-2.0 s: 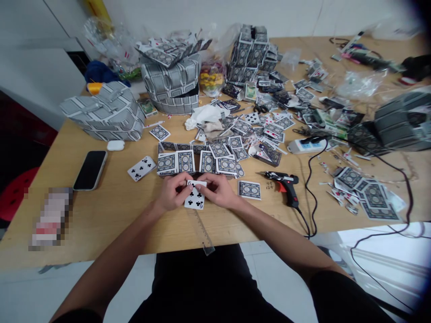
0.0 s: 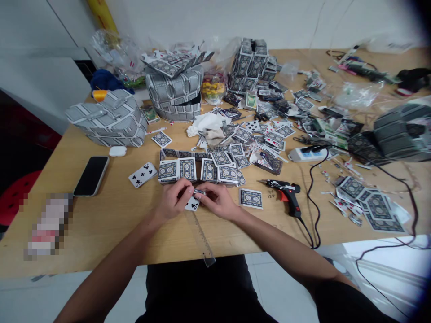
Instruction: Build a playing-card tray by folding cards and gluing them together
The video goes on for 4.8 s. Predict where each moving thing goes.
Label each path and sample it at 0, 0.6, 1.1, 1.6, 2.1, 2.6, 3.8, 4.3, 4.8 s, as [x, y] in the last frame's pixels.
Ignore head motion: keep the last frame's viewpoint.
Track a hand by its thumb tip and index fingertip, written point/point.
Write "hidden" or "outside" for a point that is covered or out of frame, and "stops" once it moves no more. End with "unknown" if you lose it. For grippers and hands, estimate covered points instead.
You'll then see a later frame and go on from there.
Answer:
clubs playing card: [193, 200] [193, 198] [194, 196] [194, 198] [192, 200] [191, 205] [190, 196] [189, 196] [189, 191]
left hand: [191, 188]/[190, 194] [189, 186]/[190, 191] [189, 186]/[190, 190] [193, 189]/[191, 191] [195, 187]/[191, 194] [197, 192]/[193, 199] [196, 197]/[192, 192] [195, 198]/[190, 202] [191, 191]/[190, 186]
right hand: [194, 196]/[193, 194] [195, 195]/[193, 193] [194, 194]/[194, 191] [196, 193]/[196, 193] [196, 193]/[197, 194] [194, 200]/[198, 202] [197, 191]/[196, 193] [197, 194]/[201, 203] [195, 195]/[202, 200]

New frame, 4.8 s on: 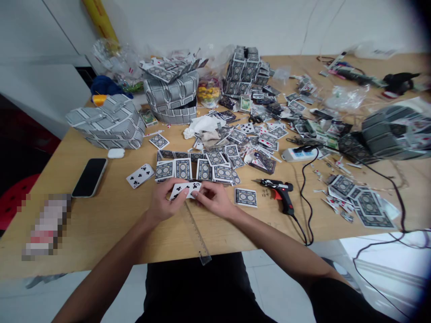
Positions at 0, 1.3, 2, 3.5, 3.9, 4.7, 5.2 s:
clubs playing card: [185, 190] [199, 150] [201, 153] [200, 159] stops
left hand: [187, 189]/[186, 185] [196, 151]/[199, 147] [196, 156]/[201, 151] [194, 167]/[204, 154] [193, 169]/[203, 154] [193, 171]/[200, 156] [146, 161]/[151, 152]
right hand: [191, 194]/[198, 199] [191, 196]/[190, 196] [192, 197]/[190, 198] stops

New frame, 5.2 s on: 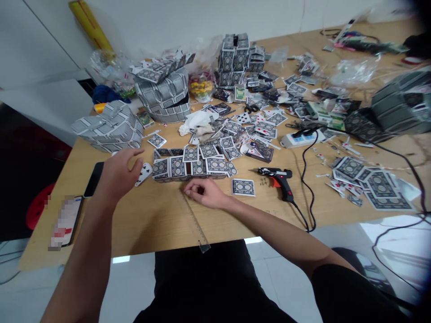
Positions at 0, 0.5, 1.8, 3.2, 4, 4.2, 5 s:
clubs playing card: [144, 173] hidden [206, 210] [205, 215] stops
right hand: [187, 194]/[185, 194] [187, 193]/[185, 194] [206, 208]/[207, 203] [206, 210]/[202, 205] [204, 214]/[202, 211] stops

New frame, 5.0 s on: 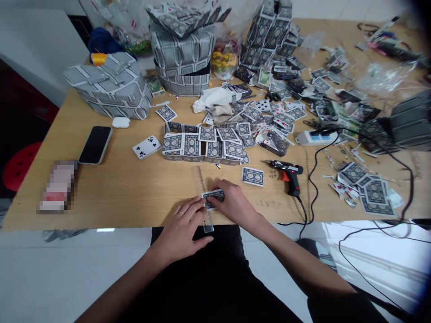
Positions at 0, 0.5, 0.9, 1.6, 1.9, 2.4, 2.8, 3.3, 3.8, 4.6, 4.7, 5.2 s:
left hand: [210, 234]/[208, 212] [210, 232]/[208, 210] [211, 232]/[208, 210] [205, 219]/[208, 210] stops
right hand: [212, 197]/[211, 193] [211, 197]/[211, 193] [212, 197]/[211, 193] [212, 197]/[211, 193] [212, 197]/[211, 193] [212, 197]/[211, 193] [212, 197]/[211, 193] [212, 196]/[210, 193] [216, 185]/[215, 194] [216, 183]/[210, 193] [215, 183]/[211, 192] [218, 199]/[211, 207]

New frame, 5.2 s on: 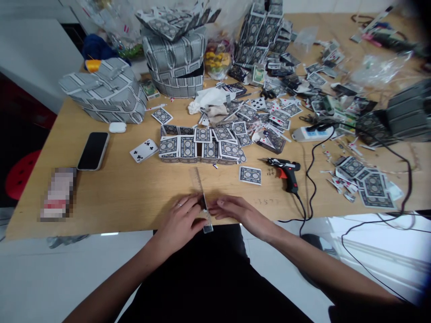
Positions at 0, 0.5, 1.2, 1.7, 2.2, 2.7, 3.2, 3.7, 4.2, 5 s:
clubs playing card: [205, 202] [207, 202] [207, 202] [207, 203] [207, 203] [207, 202] [211, 202] [218, 197] [202, 180] [194, 185]
clear plastic ruler: [203, 200] [203, 200] [203, 200] [203, 200] [203, 200] [203, 200] [202, 200] [200, 199] [202, 212] [202, 212]
left hand: [204, 220]/[206, 209] [204, 219]/[204, 211] [205, 220]/[205, 210] [206, 220]/[204, 212] [206, 220]/[205, 211] [206, 220]/[205, 210] [205, 220]/[207, 208] [201, 218]/[207, 203] [196, 182]/[195, 178] [199, 167]/[192, 176]
right hand: [215, 200]/[209, 208] [215, 205]/[211, 213] [208, 194]/[205, 197] [212, 216]/[209, 209] [209, 221]/[209, 212] [206, 213]/[205, 196] [209, 216]/[204, 193] [215, 212]/[214, 182] [208, 174]/[198, 183] [195, 176]/[197, 176]

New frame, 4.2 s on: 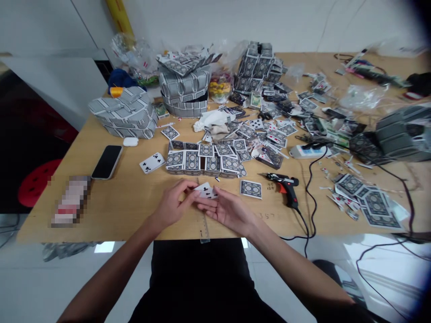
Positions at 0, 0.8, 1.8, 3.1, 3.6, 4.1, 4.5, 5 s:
left hand: [199, 193]/[198, 189] [202, 179]/[195, 188] [202, 193]/[204, 188] [201, 181]/[200, 182] [200, 182]/[200, 182] [201, 181]/[201, 183] [203, 185]/[200, 182] [202, 181]/[199, 181]
right hand: [210, 186]/[201, 194] [198, 187]/[200, 188] [207, 184]/[208, 187] [205, 182]/[204, 182] [204, 182]/[205, 183] [203, 186]/[201, 187] stops

